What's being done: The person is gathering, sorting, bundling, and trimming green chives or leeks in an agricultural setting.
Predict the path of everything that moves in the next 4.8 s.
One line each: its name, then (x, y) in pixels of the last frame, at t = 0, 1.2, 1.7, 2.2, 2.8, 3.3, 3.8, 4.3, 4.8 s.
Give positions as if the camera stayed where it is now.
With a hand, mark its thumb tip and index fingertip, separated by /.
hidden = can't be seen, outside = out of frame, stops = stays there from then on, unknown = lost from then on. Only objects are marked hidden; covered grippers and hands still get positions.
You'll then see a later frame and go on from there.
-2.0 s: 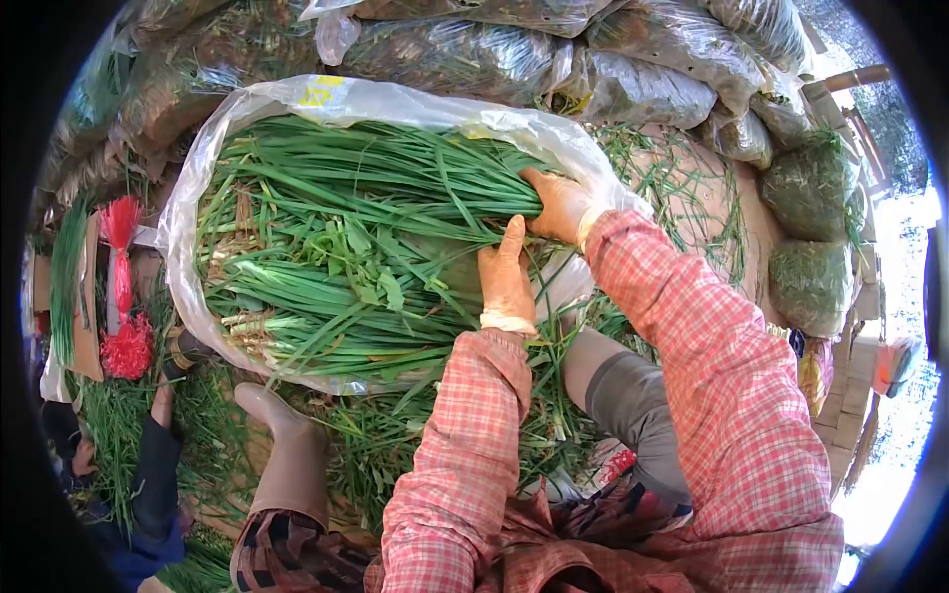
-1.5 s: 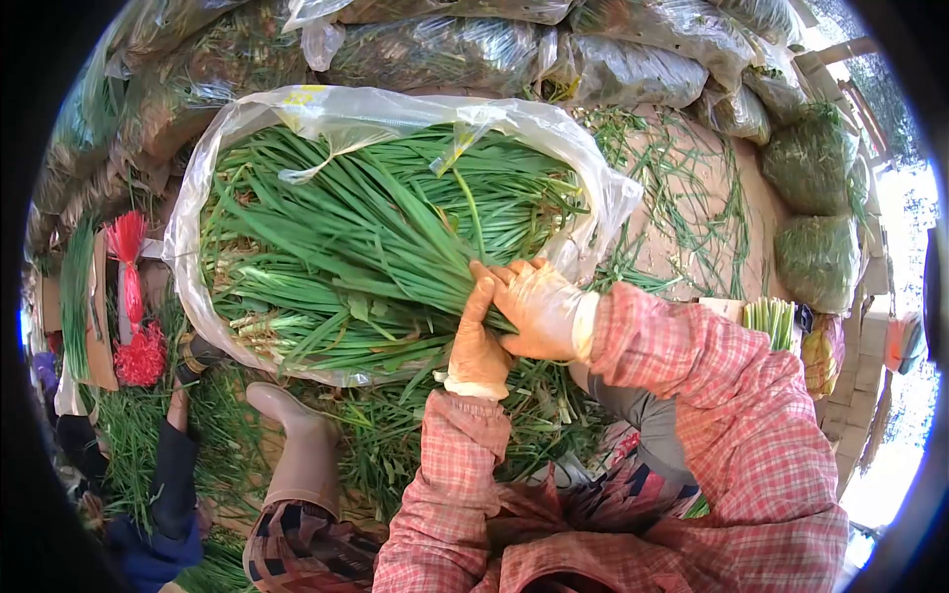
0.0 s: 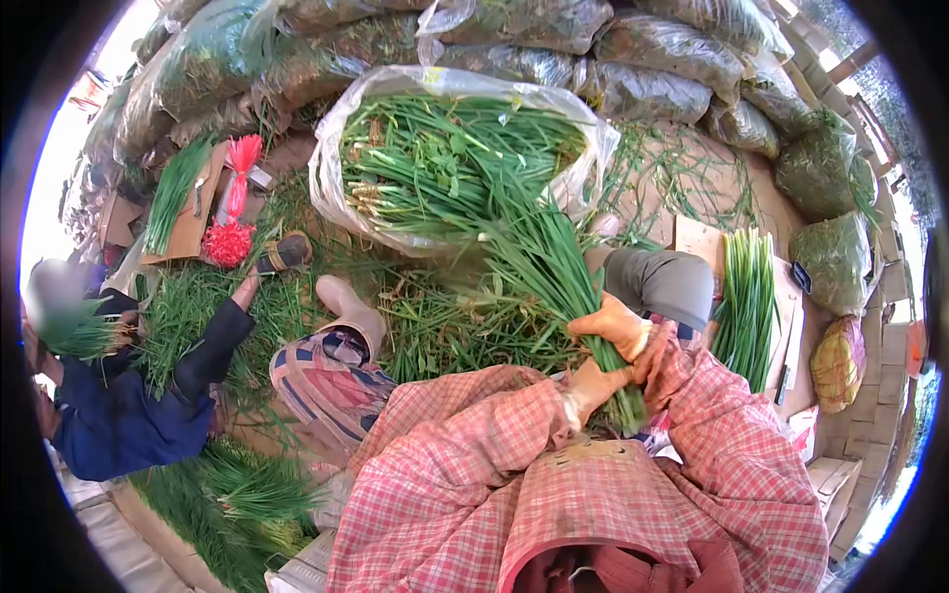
bunch of green chives: (560, 282) (451, 300) (349, 322) (346, 424) (341, 386) (346, 375) (339, 371) (336, 372) (344, 377)
left hand: (633, 372)/(628, 362) (406, 206)/(420, 233) (222, 294)/(272, 318) (235, 437)/(264, 458) (199, 467)/(216, 479) (305, 478)/(289, 480) (268, 433)/(259, 441) (301, 451)/(290, 454) (312, 457)/(284, 458)
right hand: (569, 329)/(561, 299) (561, 295)/(553, 241) (389, 318)/(377, 236) (428, 396)/(413, 352) (489, 286)/(485, 279) (410, 337)/(395, 324) (596, 142)/(585, 156) (360, 379)/(360, 376) (547, 252)/(536, 252)

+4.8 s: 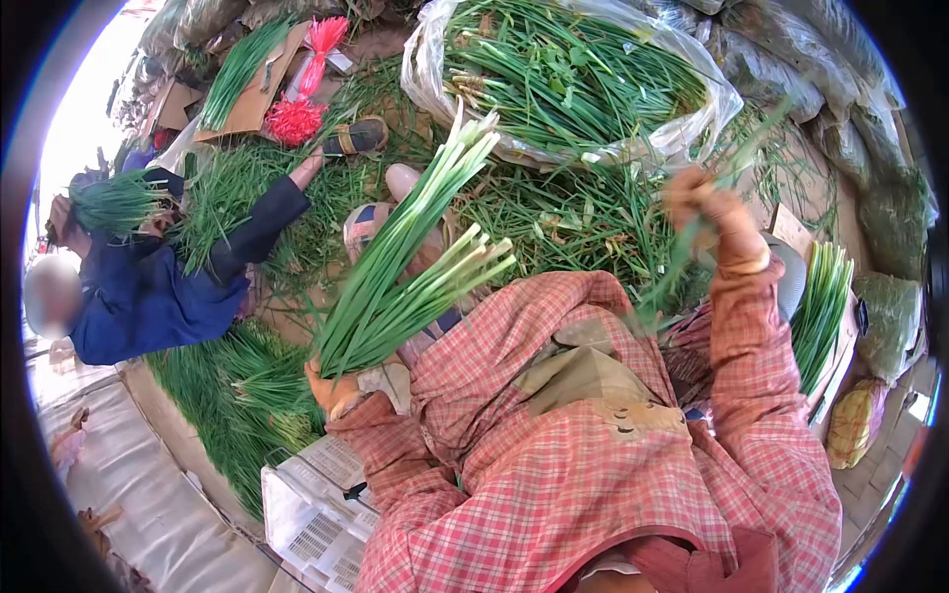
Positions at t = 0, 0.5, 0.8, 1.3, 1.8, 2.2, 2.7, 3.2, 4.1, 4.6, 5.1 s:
bunch of green chives: (400, 274) (400, 284) (423, 296) (417, 304) (415, 311) (407, 303) (422, 308) (404, 324) (413, 315) (413, 317) (435, 306)
left hand: (346, 355)/(314, 352) (326, 351)/(316, 344) (304, 344)/(314, 347) (277, 349)/(295, 365) (268, 358)/(286, 378) (269, 364)/(289, 382) (286, 372)/(305, 386) (288, 404)/(298, 404) (306, 398)/(315, 388) (304, 405)/(313, 394) (316, 396)/(324, 385)
right hand: (691, 187)/(675, 185) (479, 230)/(457, 202) (642, 105)/(626, 109) (721, 138)/(720, 128) (598, 184)/(601, 184) (473, 224)/(466, 217) (720, 175)/(729, 159) (524, 259)/(522, 250) (517, 152)/(529, 145) (457, 224)/(477, 216) (791, 125)/(786, 150)

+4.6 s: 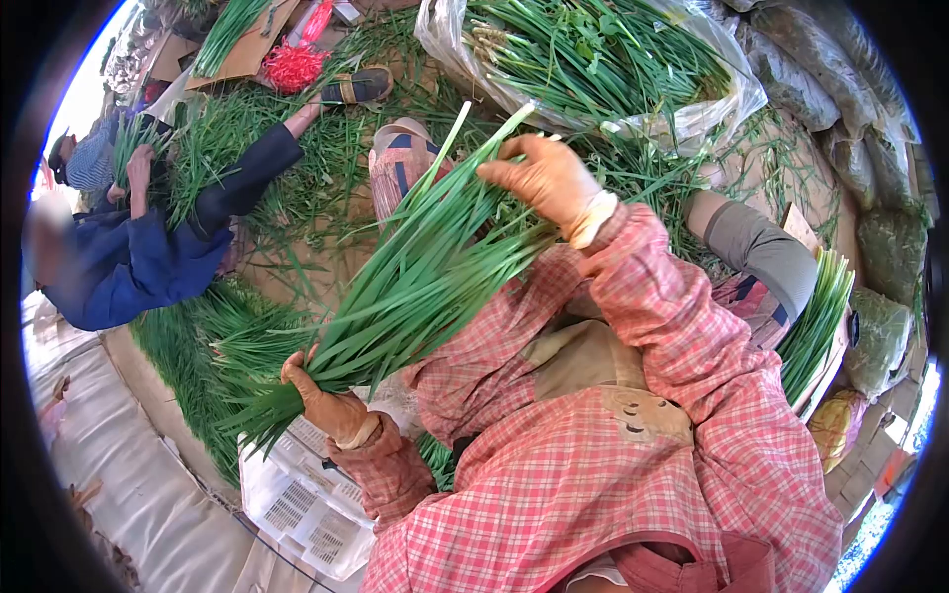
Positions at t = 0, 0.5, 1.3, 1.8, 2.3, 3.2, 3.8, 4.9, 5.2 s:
bunch of green chives: (420, 274) (436, 265) (442, 270) (431, 252) (443, 266) (435, 268) (441, 260) (451, 271) (459, 266)
left hand: (288, 371)/(298, 358) (301, 360)/(310, 347) (300, 352)/(310, 339) (336, 369)/(346, 351) (337, 370)/(344, 352) (354, 361)/(365, 341) (396, 359)/(386, 342) (349, 363)/(364, 341) (351, 360)/(367, 338)
right hand: (481, 173)/(500, 168) (834, 131)/(826, 153) (638, 151)/(647, 178) (512, 285)/(513, 263) (737, 301)/(720, 286) (512, 291)/(493, 289) (635, 200)/(651, 163) (516, 246)/(515, 236) (532, 216)/(532, 209)

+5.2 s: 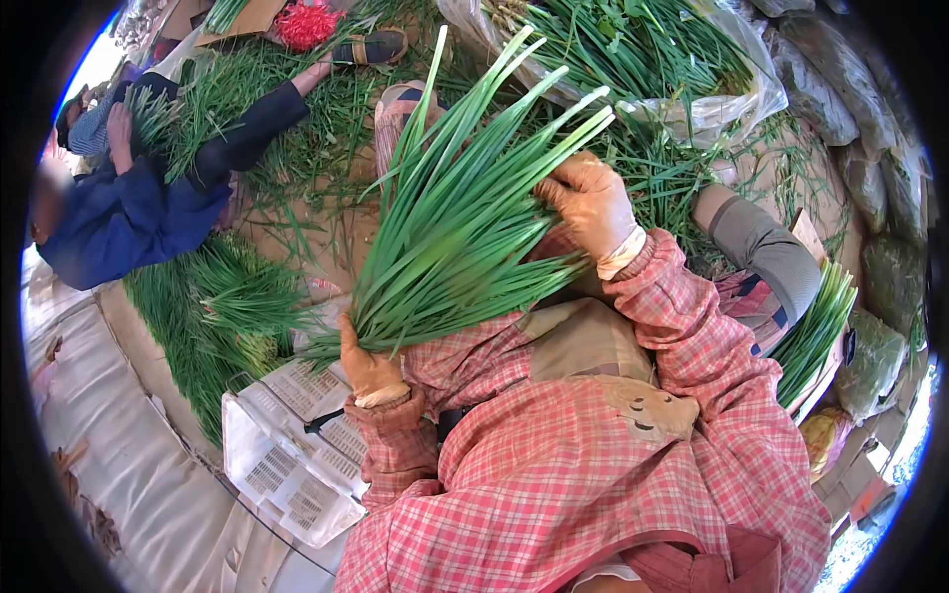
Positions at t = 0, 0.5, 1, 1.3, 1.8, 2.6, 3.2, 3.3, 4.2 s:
bunch of green chives: (457, 230) (456, 224) (413, 277) (679, 251) (770, 171) (711, 276) (720, 280) (725, 277) (740, 321)
left hand: (338, 321)/(356, 299) (341, 319)/(355, 298) (208, 371)/(232, 382) (644, 470)/(676, 452) (635, 130)/(632, 71) (714, 228)/(741, 179) (723, 233)/(741, 202) (737, 237)/(745, 205) (758, 302)/(771, 260)
right hand: (537, 183)/(539, 175) (717, 126)/(716, 117) (497, 344)/(433, 364) (744, 190)/(600, 132) (759, 279)/(752, 200) (623, 74)/(582, 72) (706, 158)/(699, 148) (719, 155)/(711, 146) (805, 96)/(795, 116)

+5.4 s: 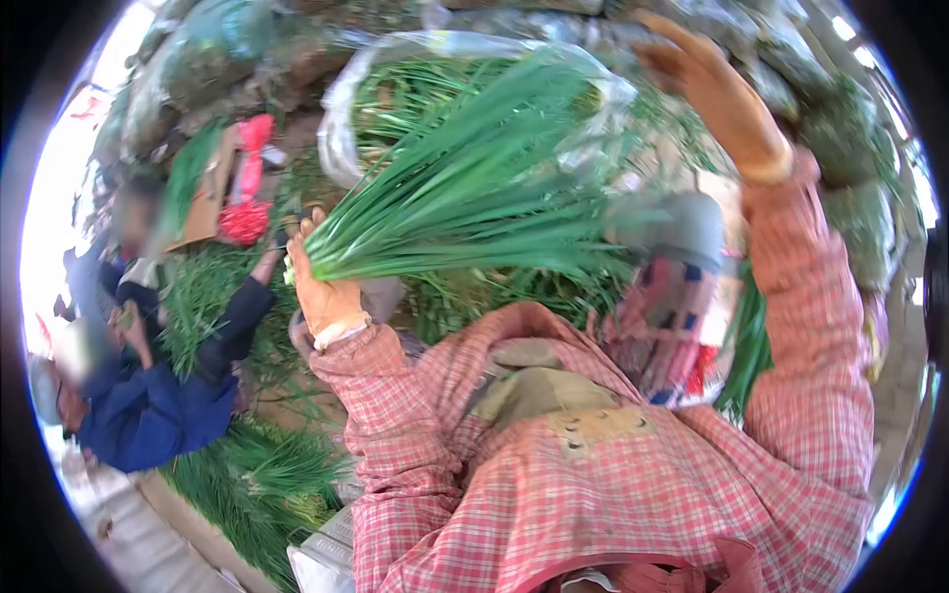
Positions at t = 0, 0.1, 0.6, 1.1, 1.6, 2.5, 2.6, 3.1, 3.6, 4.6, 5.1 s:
bunch of green chives: (467, 193) (411, 182) (271, 302) (366, 286) (384, 297) (382, 302) (384, 301) (788, 153) (786, 278) hidden hidden
left hand: (290, 242)/(301, 222) (254, 280)/(260, 260) (190, 320)/(191, 307) (190, 331)/(196, 307) (204, 330)/(212, 308) (217, 328)/(221, 310) (212, 326)/(214, 310) unknown
right hand: (693, 48)/(644, 28) (728, 105)/(687, 88) (611, 205)/(592, 179) (496, 252)/(470, 226) (552, 246)/(548, 237) (738, 168)/(737, 149) (676, 185)/(669, 163) (704, 208)/(810, 53) (799, 266)/(821, 252) (494, 107)/(501, 95) (567, 44)/(575, 43)

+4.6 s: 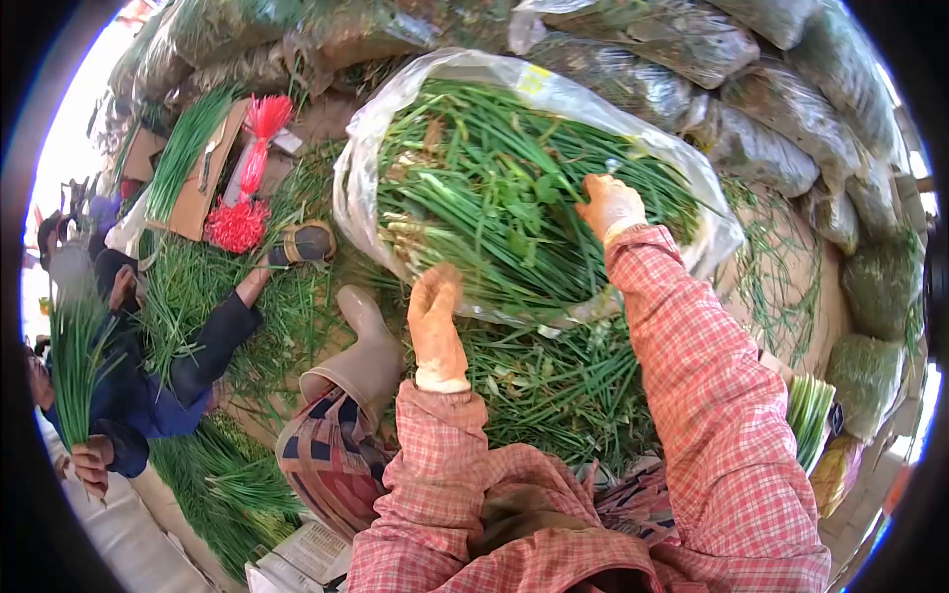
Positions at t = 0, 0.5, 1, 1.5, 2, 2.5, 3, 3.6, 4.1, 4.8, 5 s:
single chive stalk: hidden (661, 155) (518, 221) (412, 260) (418, 334) hidden hidden hidden hidden hidden hidden
bunch of chives with leafy weeds: hidden hidden hidden hidden hidden hidden hidden (463, 265) (446, 308) (462, 360) (436, 399)
left hand: (446, 285)/(441, 269) (423, 250)/(402, 234) (522, 235)/(542, 221) (412, 273)/(424, 247) (441, 336)/(443, 310) (421, 306)/(430, 293) (435, 341)/(441, 328) (409, 263)/(419, 257) (413, 310)/(421, 297) (364, 389)/(383, 369) (346, 416)/(349, 390)
right hand: (578, 206)/(591, 190) (718, 186)/(723, 181) (608, 287)/(591, 298) (817, 254)/(814, 240) (622, 306)/(595, 301) unknown

